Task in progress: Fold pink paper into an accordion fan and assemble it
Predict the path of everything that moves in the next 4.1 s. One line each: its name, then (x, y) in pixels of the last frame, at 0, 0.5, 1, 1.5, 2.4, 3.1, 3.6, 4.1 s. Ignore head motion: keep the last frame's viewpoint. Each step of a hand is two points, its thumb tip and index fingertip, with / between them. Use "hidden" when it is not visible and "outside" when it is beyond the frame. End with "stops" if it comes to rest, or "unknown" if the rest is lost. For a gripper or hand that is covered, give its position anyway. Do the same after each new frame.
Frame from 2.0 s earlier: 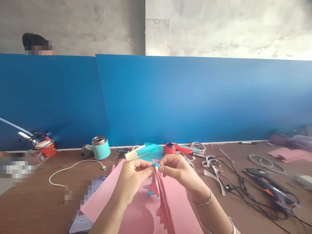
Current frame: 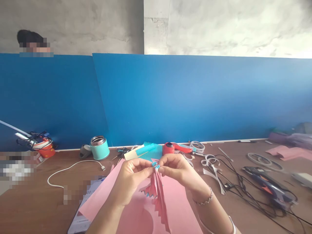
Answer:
pink pleated paper fan: (157, 187) (159, 187) (159, 187) (160, 187) (162, 192) (163, 189) (158, 184) (151, 175)
left hand: (156, 166)/(156, 167) (155, 166)/(156, 168) (156, 166)/(156, 167) (156, 167)/(157, 168) (156, 167)/(155, 168) (158, 164)/(157, 165) (151, 159)/(151, 160) (139, 151)/(139, 150)
right hand: (159, 168)/(160, 171) (157, 167)/(160, 170) (157, 166)/(160, 171) (158, 167)/(162, 173) (156, 166)/(160, 171) (156, 162)/(162, 171) (155, 176)/(156, 171) (153, 186)/(151, 178)

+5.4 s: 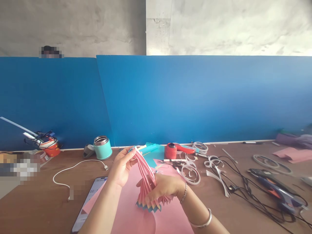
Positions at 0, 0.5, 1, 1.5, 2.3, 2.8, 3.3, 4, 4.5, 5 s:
pink pleated paper fan: (145, 173) (145, 172) (145, 172) (146, 172) (142, 177) (141, 179) (140, 177) (138, 177) stops
left hand: (137, 149)/(136, 147) (137, 149)/(136, 147) (137, 148)/(136, 145) (134, 150)/(141, 143) (132, 149)/(133, 160) (124, 146)/(129, 161) (121, 147)/(130, 160) (114, 146)/(125, 160) (111, 146)/(122, 160) (109, 146)/(119, 158)

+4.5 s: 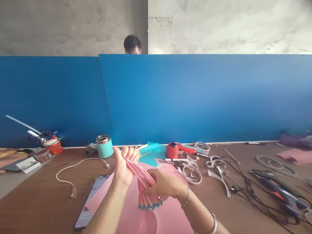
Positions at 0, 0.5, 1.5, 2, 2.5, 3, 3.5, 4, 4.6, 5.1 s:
pink pleated paper fan: (139, 174) (138, 174) (132, 174) (131, 174) (129, 175) (127, 177) (129, 176) (113, 172) (141, 185) (139, 184)
left hand: (113, 145)/(123, 158) (110, 145)/(121, 157) (101, 143)/(112, 156) (101, 143)/(112, 156) (101, 143)/(110, 155) (97, 144)/(107, 156) (100, 143)/(110, 156) (75, 146)/(88, 157) (121, 144)/(127, 158) (117, 143)/(123, 157)
right hand: (149, 194)/(150, 188) (152, 194)/(153, 189) (144, 174)/(153, 186) (149, 186)/(149, 193) (143, 197)/(143, 205) (144, 198)/(142, 203) (147, 195)/(147, 200) (147, 176)/(147, 187) (144, 170)/(135, 188) (140, 180)/(135, 190)

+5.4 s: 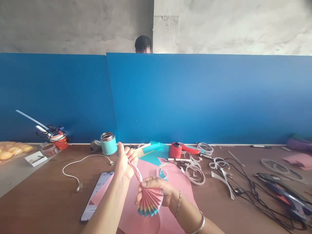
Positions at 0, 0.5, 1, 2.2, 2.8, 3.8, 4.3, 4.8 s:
pink pleated paper fan: (141, 182) (135, 178) (138, 176) (141, 160) (143, 162) (140, 160) (134, 158) (147, 161)
left hand: (119, 141)/(125, 154) (110, 139)/(117, 152) (119, 140)/(124, 153) (142, 146)/(146, 150) (142, 147)/(147, 151) (130, 151)/(136, 148) (125, 151)/(131, 147) (145, 147)/(151, 151)
right hand: (144, 184)/(140, 191) (144, 195)/(141, 203) (151, 171)/(140, 187) (149, 178)/(148, 183) (152, 167)/(147, 183) (153, 159)/(150, 159) (158, 159)/(152, 156) (151, 170)/(147, 175)

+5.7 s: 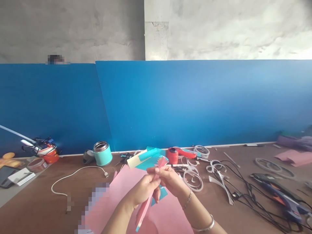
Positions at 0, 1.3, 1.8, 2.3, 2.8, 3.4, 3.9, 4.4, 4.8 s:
pink pleated paper fan: (152, 189) (154, 167) (150, 167) (157, 157) (147, 162) (149, 169) (148, 170) (149, 174) (151, 180)
left hand: (163, 178)/(165, 188) (151, 168)/(153, 170) (146, 168)/(150, 169) (152, 170)/(153, 169) (148, 163)/(151, 166) (150, 165)/(152, 167) (149, 166)/(149, 166) (148, 173)/(149, 172) (148, 181)/(149, 180)
right hand: (155, 168)/(154, 178) (170, 164)/(168, 163) (160, 167)/(158, 158) (160, 162)/(157, 165) (152, 170)/(148, 170) (158, 162)/(155, 163) (167, 180)/(163, 182) (170, 166)/(164, 164) (166, 165)/(161, 164)

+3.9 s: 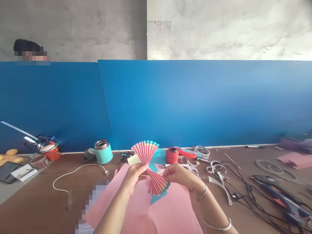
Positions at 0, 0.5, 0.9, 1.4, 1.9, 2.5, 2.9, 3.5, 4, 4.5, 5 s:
pink pleated paper fan: (148, 168) (149, 173) (151, 179) (151, 178) (152, 180) (152, 180) (153, 172) (156, 169) (156, 169) (157, 170) (158, 171)
left hand: (149, 165)/(150, 165) (148, 171)/(149, 171) (148, 180)/(149, 179) (148, 178)/(149, 178) (147, 180)/(150, 180) (147, 181)/(149, 180) (148, 171)/(149, 171) (147, 165)/(141, 150) (147, 166)/(145, 160) (146, 168)/(150, 166) (146, 169)/(149, 170)
right hand: (167, 180)/(163, 181) (170, 165)/(164, 164) (166, 164)/(161, 163) (167, 164)/(166, 167) (167, 163)/(165, 166) (166, 165)/(163, 166) (169, 161)/(167, 164) (171, 158)/(170, 161) stops

